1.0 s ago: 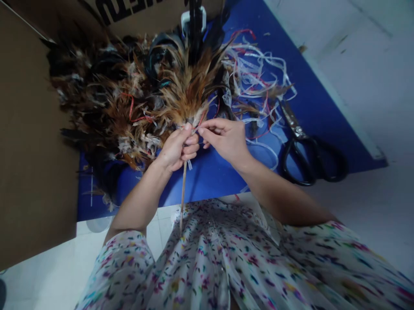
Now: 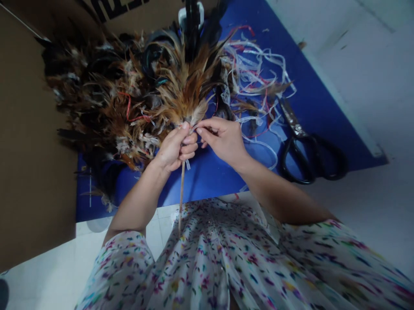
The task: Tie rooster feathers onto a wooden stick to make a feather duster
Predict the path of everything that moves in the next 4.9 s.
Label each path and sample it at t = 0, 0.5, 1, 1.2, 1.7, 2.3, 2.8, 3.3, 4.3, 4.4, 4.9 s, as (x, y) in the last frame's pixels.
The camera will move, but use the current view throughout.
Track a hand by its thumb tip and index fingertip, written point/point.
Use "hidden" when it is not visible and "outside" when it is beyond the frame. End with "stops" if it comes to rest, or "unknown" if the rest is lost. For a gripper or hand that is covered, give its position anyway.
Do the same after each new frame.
left hand: (190, 117)/(190, 133) (191, 118)/(193, 131) (193, 118)/(194, 132) (192, 119)/(194, 132) (193, 121)/(192, 134) stops
right hand: (197, 129)/(195, 130) (195, 129)/(198, 133) (196, 131)/(199, 133) (196, 133)/(198, 135) (194, 135)/(196, 136) (196, 134)/(203, 138) (197, 137)/(199, 136) (198, 135)/(203, 139) (194, 134)/(199, 134) (194, 133)/(199, 135) (196, 134)/(202, 137)

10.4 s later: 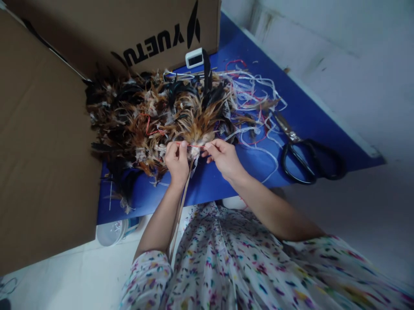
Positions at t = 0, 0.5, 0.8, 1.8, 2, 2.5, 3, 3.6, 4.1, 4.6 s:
feather duster on wooden stick: (197, 127) (198, 128) (197, 129) (206, 138) (206, 139) (205, 135) stops
left hand: (184, 142)/(187, 150) (176, 141)/(180, 148) (176, 140)/(180, 147) (201, 154)/(196, 155) (201, 156)/(199, 157) (201, 156)/(199, 160) (200, 157)/(200, 158) (203, 156)/(200, 157) stops
right hand: (204, 144)/(204, 149) (201, 144)/(204, 150) (201, 147)/(203, 153) (208, 155)/(209, 161) (207, 156)/(208, 162) (200, 154)/(199, 156) (206, 153)/(200, 155) stops

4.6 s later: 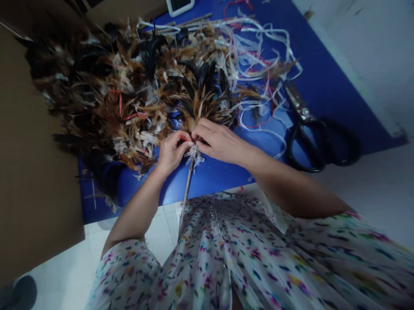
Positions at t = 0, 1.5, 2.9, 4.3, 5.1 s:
left hand: (195, 142)/(190, 144) (194, 142)/(186, 142) (188, 141)/(183, 144) (189, 141)/(180, 139) (186, 142)/(192, 142)
right hand: (197, 141)/(193, 141) (199, 141)/(197, 144) (194, 134)/(187, 135) (196, 138)/(191, 131) (201, 140)/(193, 135)

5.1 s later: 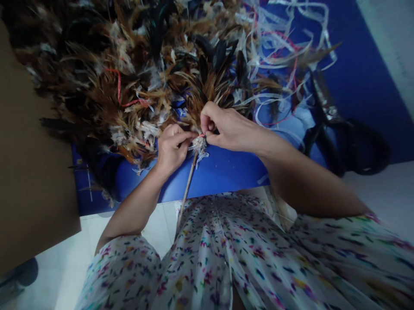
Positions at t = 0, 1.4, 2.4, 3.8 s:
feather duster on wooden stick: (203, 105) (203, 107) (153, 28) (120, 56)
tangle of white and red strings: (287, 43) (287, 43) (273, 54) (286, 37)
left hand: (192, 136)/(199, 137) (196, 137)/(187, 144) (174, 103)/(173, 98) (134, 88)/(162, 95)
right hand: (209, 135)/(201, 128) (253, 139)/(253, 127) outside (174, 181)/(177, 182)

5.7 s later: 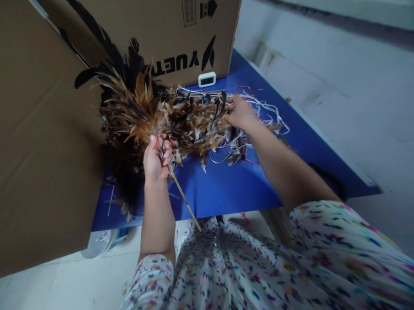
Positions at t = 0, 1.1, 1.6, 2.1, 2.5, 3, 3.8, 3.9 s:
feather duster on wooden stick: (145, 121) (143, 119) (144, 120) (146, 120) (158, 121) (173, 123) stops
left hand: (153, 131)/(165, 137) (150, 132)/(162, 137) (151, 132)/(163, 137) (153, 131)/(164, 137) (162, 130)/(174, 137) (171, 134)/(186, 138) (176, 136)/(187, 140) (177, 137)/(188, 140)

